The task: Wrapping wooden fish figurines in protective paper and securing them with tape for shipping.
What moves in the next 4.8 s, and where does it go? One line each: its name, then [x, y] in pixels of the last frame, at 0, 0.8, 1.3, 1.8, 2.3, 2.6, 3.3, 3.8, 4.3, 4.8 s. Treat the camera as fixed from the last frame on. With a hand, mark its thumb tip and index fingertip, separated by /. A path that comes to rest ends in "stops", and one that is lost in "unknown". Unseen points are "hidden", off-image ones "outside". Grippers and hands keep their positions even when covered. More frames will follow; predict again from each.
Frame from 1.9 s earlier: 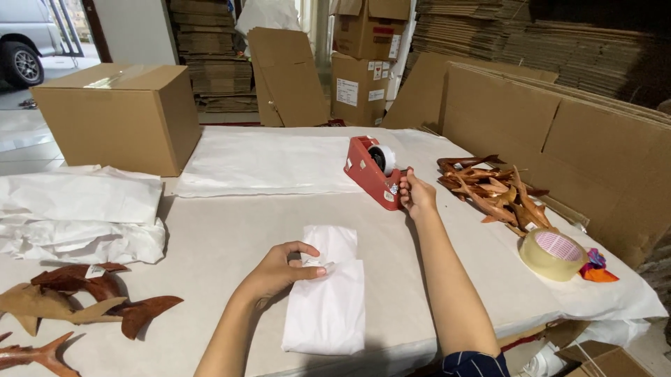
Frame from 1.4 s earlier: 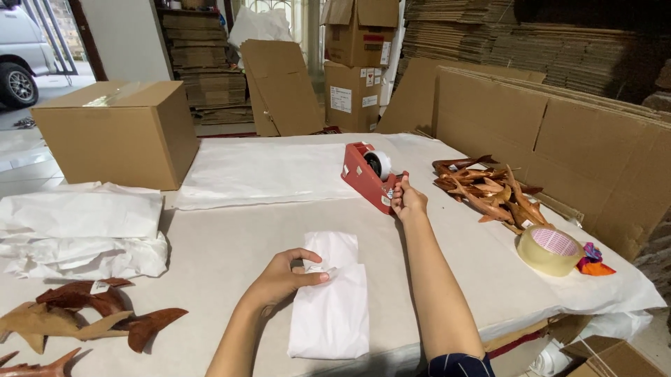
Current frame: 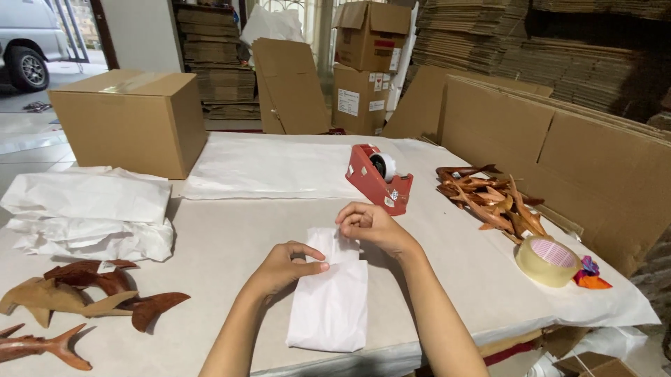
small strip of clear tape: [338, 231] [320, 255] [331, 257] [333, 256] [332, 266] hidden hidden hidden hidden hidden
right hand: [341, 231]/[337, 218] [326, 245]/[327, 249] [333, 245]/[333, 247] [333, 246]/[330, 243] [329, 261]/[322, 255] [332, 267]/[319, 240] [333, 277]/[321, 250] [330, 285]/[321, 254] [330, 283]/[325, 252] [331, 239]/[328, 238]

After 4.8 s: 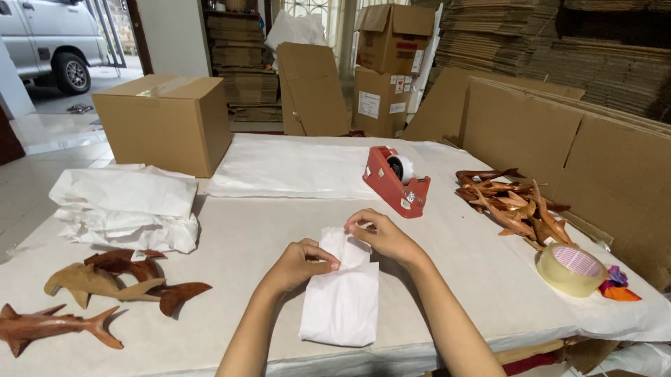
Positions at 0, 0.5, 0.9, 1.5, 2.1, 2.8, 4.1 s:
white paper-wrapped parcel: [341, 287] [340, 286] [342, 286] [351, 251] [355, 232] [350, 221] [190, 191]
left hand: [338, 269]/[338, 260] [338, 271]/[337, 262] [337, 261]/[331, 229] [319, 218]/[319, 216] [341, 247]/[331, 230] [309, 216]/[304, 214] [161, 208]/[149, 161]
right hand: [348, 234]/[345, 233] [350, 264]/[349, 274] [355, 228]/[351, 236] [370, 209]/[380, 203] [390, 193]/[389, 183] [386, 194]/[388, 193] [289, 159]/[261, 185]

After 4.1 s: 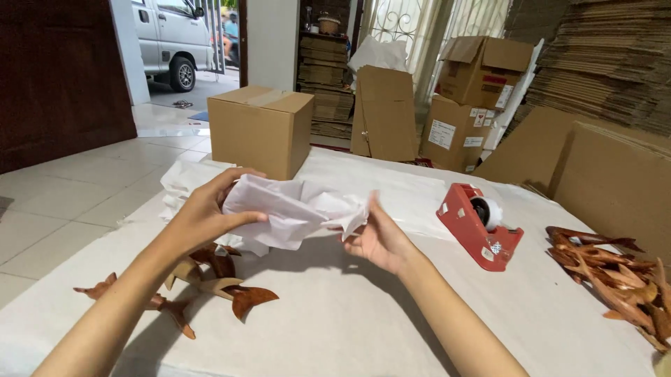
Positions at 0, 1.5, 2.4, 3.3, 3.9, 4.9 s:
white paper-wrapped parcel: [294, 212] [205, 207] [202, 196] stops
red tape dispenser: [477, 226] [477, 226] [470, 218] [489, 217] [478, 217] [469, 217]
sheet of white wrapping paper: [372, 188] [372, 188] [363, 185] [373, 187] [392, 233] [383, 298]
left hand: [262, 220]/[261, 176] [228, 192]/[225, 182] [371, 217]/[373, 216] [372, 189]/[370, 190] [396, 276]/[396, 274] outside/[403, 358]
right hand: [377, 190]/[343, 210] [284, 211]/[286, 196] [469, 231]/[490, 229] [505, 222]/[520, 234] [487, 226]/[502, 225] [480, 284]/[478, 262]

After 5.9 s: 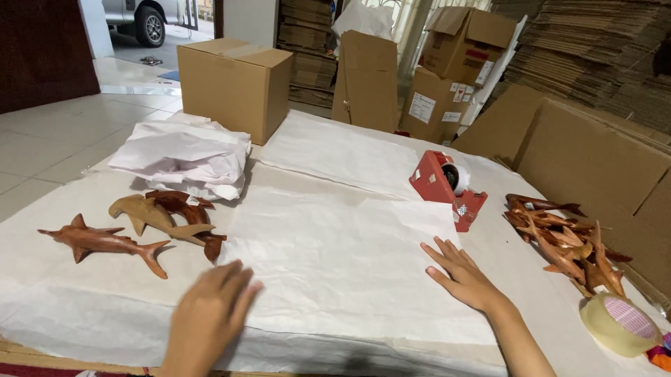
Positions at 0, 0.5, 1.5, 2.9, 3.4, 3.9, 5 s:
white paper-wrapped parcel: [173, 157] [173, 157] [173, 157] [163, 158] [165, 158] [165, 158] [150, 165]
dark wooden whale figurine with barcode tag: [195, 214] [195, 214] [340, 221] [353, 247] stops
crumpled white paper-wrapped bundle: [191, 139] [191, 139] [191, 139] [198, 146] [198, 141] [198, 141] [173, 147]
left hand: [255, 288]/[248, 269] [203, 242]/[212, 218] [286, 201]/[292, 204] [216, 154]/[209, 139] [240, 180]/[217, 157] [243, 207]/[240, 153] [178, 182]/[184, 138]
right hand: [428, 270]/[421, 245] [429, 271]/[422, 246] [423, 273]/[420, 251] [415, 253]/[424, 255] [415, 256]/[420, 252] stops

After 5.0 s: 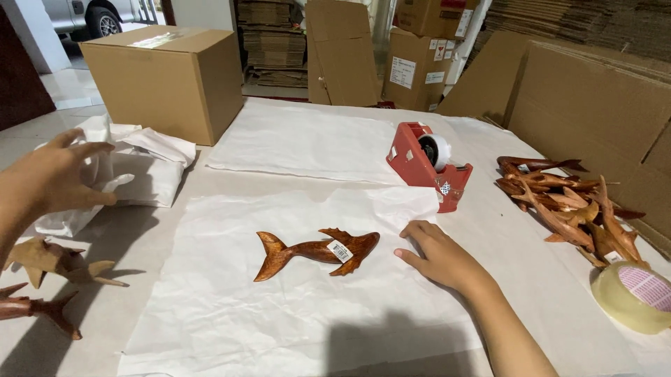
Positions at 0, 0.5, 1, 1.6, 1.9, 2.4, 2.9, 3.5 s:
left hand: [112, 202]/[110, 148] [103, 207]/[97, 150] [169, 225]/[163, 174] [309, 258]/[303, 227] [308, 260]/[301, 226] [163, 232]/[152, 187] [149, 225]/[149, 185] [146, 227]/[148, 187]
right hand: [397, 250]/[402, 242] [398, 251]/[403, 243] [398, 251]/[403, 243] [367, 254]/[368, 219] [356, 264]/[355, 229] stops

